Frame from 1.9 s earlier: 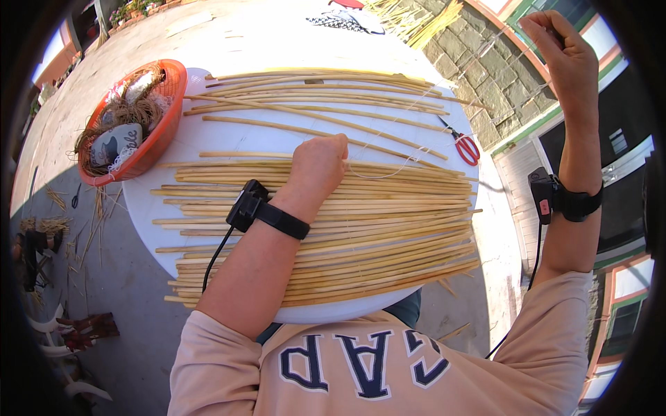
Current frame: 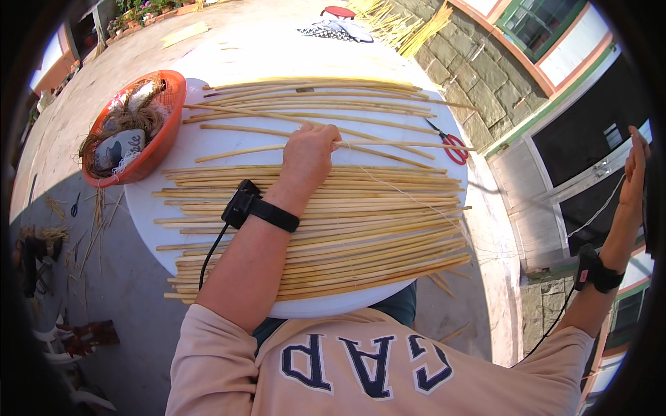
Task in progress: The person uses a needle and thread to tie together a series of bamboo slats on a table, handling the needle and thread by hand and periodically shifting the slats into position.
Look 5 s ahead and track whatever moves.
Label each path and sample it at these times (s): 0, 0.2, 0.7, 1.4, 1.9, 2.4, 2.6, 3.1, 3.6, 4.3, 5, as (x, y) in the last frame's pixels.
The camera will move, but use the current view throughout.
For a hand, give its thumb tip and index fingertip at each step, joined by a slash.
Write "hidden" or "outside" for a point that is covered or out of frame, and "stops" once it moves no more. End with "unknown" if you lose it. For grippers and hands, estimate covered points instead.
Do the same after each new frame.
needle with white thread: (499, 253) (427, 202) (355, 150) (414, 162) (434, 166) (444, 174) (444, 184) (530, 254) (385, 274) stops
bamboo slat: (335, 145) (325, 146) (331, 148) (312, 142) (290, 121) (291, 108) (297, 115) (323, 144) (324, 158) (317, 162) (316, 162)
left hand: (334, 142)/(335, 138) (338, 145)/(337, 142) (336, 148)/(335, 147) (315, 140)/(317, 138) (287, 127)/(297, 123) (288, 106)/(293, 106) (304, 116)/(309, 117) (329, 145)/(327, 145) (325, 158)/(325, 155) (317, 161)/(316, 159) (321, 162)/(321, 163)
right hand: (607, 132)/(603, 126) (433, 172)/(433, 161) (350, 155)/(356, 160) (406, 134)/(412, 137) (425, 127)/(427, 136) (452, 132)/(449, 137) (449, 147)/(450, 141) (602, 253)/(591, 247) (380, 250)/(373, 238) (366, 253)/(362, 242) (380, 248)/(372, 240)

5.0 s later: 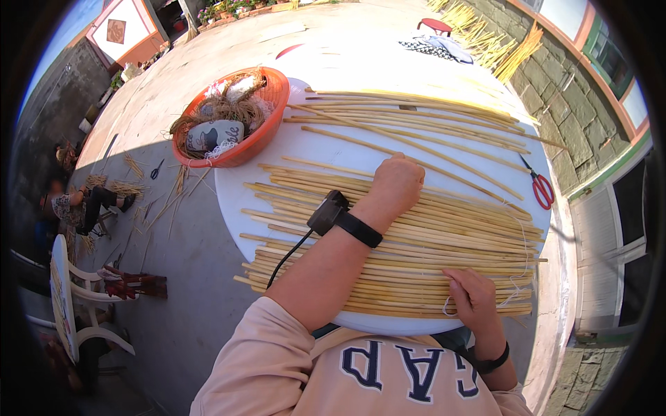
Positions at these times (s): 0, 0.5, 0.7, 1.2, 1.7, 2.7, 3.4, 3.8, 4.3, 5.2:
needle with white thread: (448, 305) (448, 305) (446, 305) (442, 306) (439, 306) (497, 286) (501, 289) (510, 289) stops
bamboo slat: (411, 182) (410, 187) (404, 188) (405, 185) (404, 184) (421, 203) (411, 214) (405, 201) (413, 214) (407, 218)
left hand: (416, 184)/(415, 185) (416, 186)/(416, 187) (412, 185)/(411, 185) (404, 185)/(403, 181) (401, 182)/(403, 178) (409, 202)/(412, 199) (399, 213)/(403, 210) (394, 199)/(398, 196) (405, 213)/(409, 211) (395, 219)/(402, 216)
right hand: (453, 281)/(447, 271) (454, 281)/(448, 271) (449, 283)/(444, 272) (440, 282)/(439, 271) (437, 282)/(437, 271) (428, 282)/(429, 274) (431, 288)/(432, 283) (435, 293)/(435, 280) stops

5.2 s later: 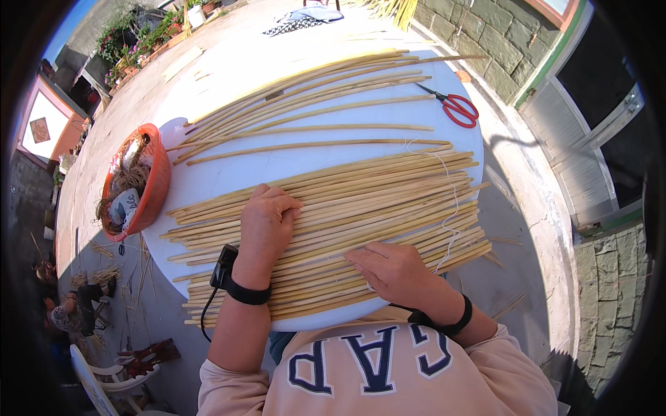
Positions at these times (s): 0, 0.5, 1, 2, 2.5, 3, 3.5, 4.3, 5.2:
needle with white thread: (450, 234) (446, 236) (379, 272) (327, 212) (317, 213) (315, 213) (313, 214) stops
bamboo slat: (304, 205) (308, 203) (306, 198) (296, 187) (299, 195) (302, 197) (303, 199) stops
left hand: (292, 211)/(297, 205) (298, 209)/(300, 204) (299, 206)/(302, 203) (282, 193)/(282, 188) (285, 199)/(287, 194) (289, 202)/(290, 198) (291, 204)/(291, 199) (296, 215)/(294, 203) (298, 209)/(295, 201)
right hand: (362, 269)/(352, 256) (362, 265)/(352, 254) (382, 250)/(372, 238) (326, 219)/(326, 219) (320, 225)/(320, 223) (321, 231)/(318, 224) (319, 230)/(315, 225) (321, 235)/(318, 233) (318, 232)/(315, 228)

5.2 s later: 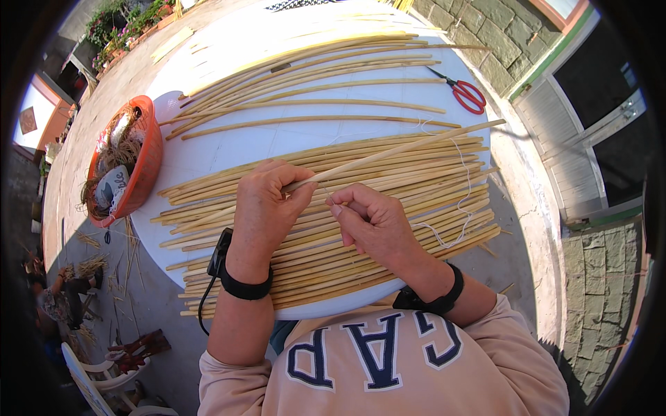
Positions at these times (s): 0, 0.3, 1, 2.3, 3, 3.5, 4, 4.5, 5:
needle with white thread: (330, 196) (330, 196) (330, 195) (333, 193) (342, 193) (352, 174) (370, 204) (364, 194) (361, 54)
bamboo slat: (321, 177) (321, 177) (320, 177) (324, 178) (335, 180) (349, 185) (354, 180) (338, 166) (327, 122)
left hand: (311, 186)/(308, 177) (311, 186)/(308, 177) (306, 187)/(305, 175) (313, 185)/(314, 173) (321, 191)/(328, 180) (335, 192)/(343, 179) (340, 189)/(344, 179) (339, 167)/(333, 161) (337, 124)/(331, 118)
right hand: (334, 210)/(329, 206) (335, 210)/(329, 207) (335, 209)/(329, 207) (338, 210)/(333, 206) (346, 205)/(341, 203) (360, 188)/(352, 188) (377, 192)/(381, 168) (352, 167)/(358, 161) outside

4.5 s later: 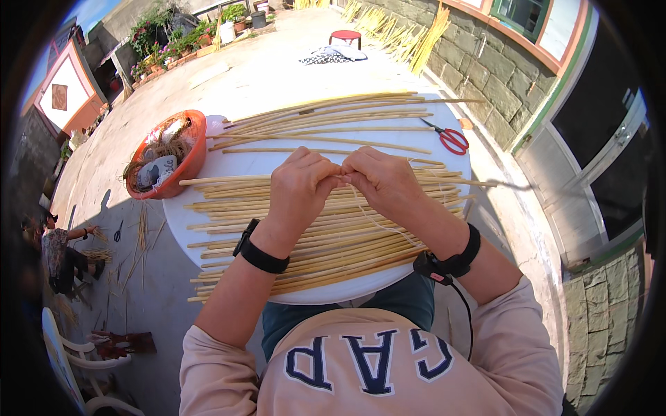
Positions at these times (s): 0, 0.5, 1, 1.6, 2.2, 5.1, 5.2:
needle with white thread: (356, 198) (359, 103) (408, 117) (360, 133) (359, 109) (362, 97) (364, 98)
bamboo slat: (339, 177) (337, 153) (340, 144) (341, 137) (335, 184) (328, 186) (328, 186)
left hand: (340, 178)/(336, 172) (342, 152)/(339, 148) (334, 136)/(330, 131) (339, 131)/(336, 125) (331, 173)/(327, 170) (325, 190)/(318, 166) (328, 198)/(315, 168)
right hand: (348, 178)/(353, 174) (361, 14)/(359, 25) outside (353, 110)/(357, 107) outside outside outside

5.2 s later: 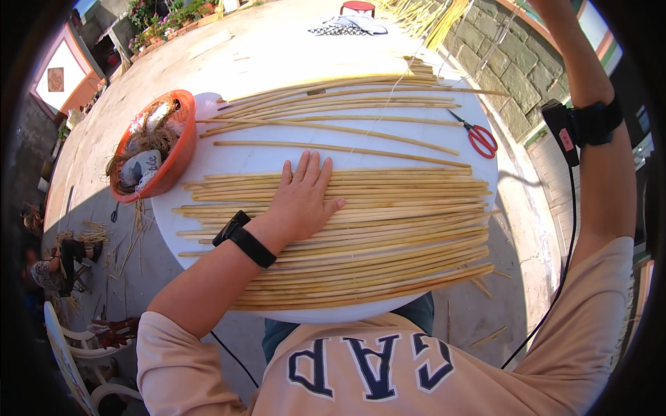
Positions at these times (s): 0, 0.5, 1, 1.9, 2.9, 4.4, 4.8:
needle with white thread: (393, 85) (549, 147) (428, 273) (457, 275) (447, 276) (440, 279) (438, 281)
bamboo slat: (343, 149) (337, 149) (337, 150) (348, 160) (344, 161) (345, 171) (345, 171)
bamboo slat: hidden hidden hidden hidden hidden (351, 103) (306, 20)
left hand: (340, 198)/(325, 160) (312, 159)/(313, 144) (322, 145)/(323, 146) (312, 158)/(313, 157) (314, 160)/(315, 159) (316, 105)/(319, 102) (300, 27)/(308, 12)

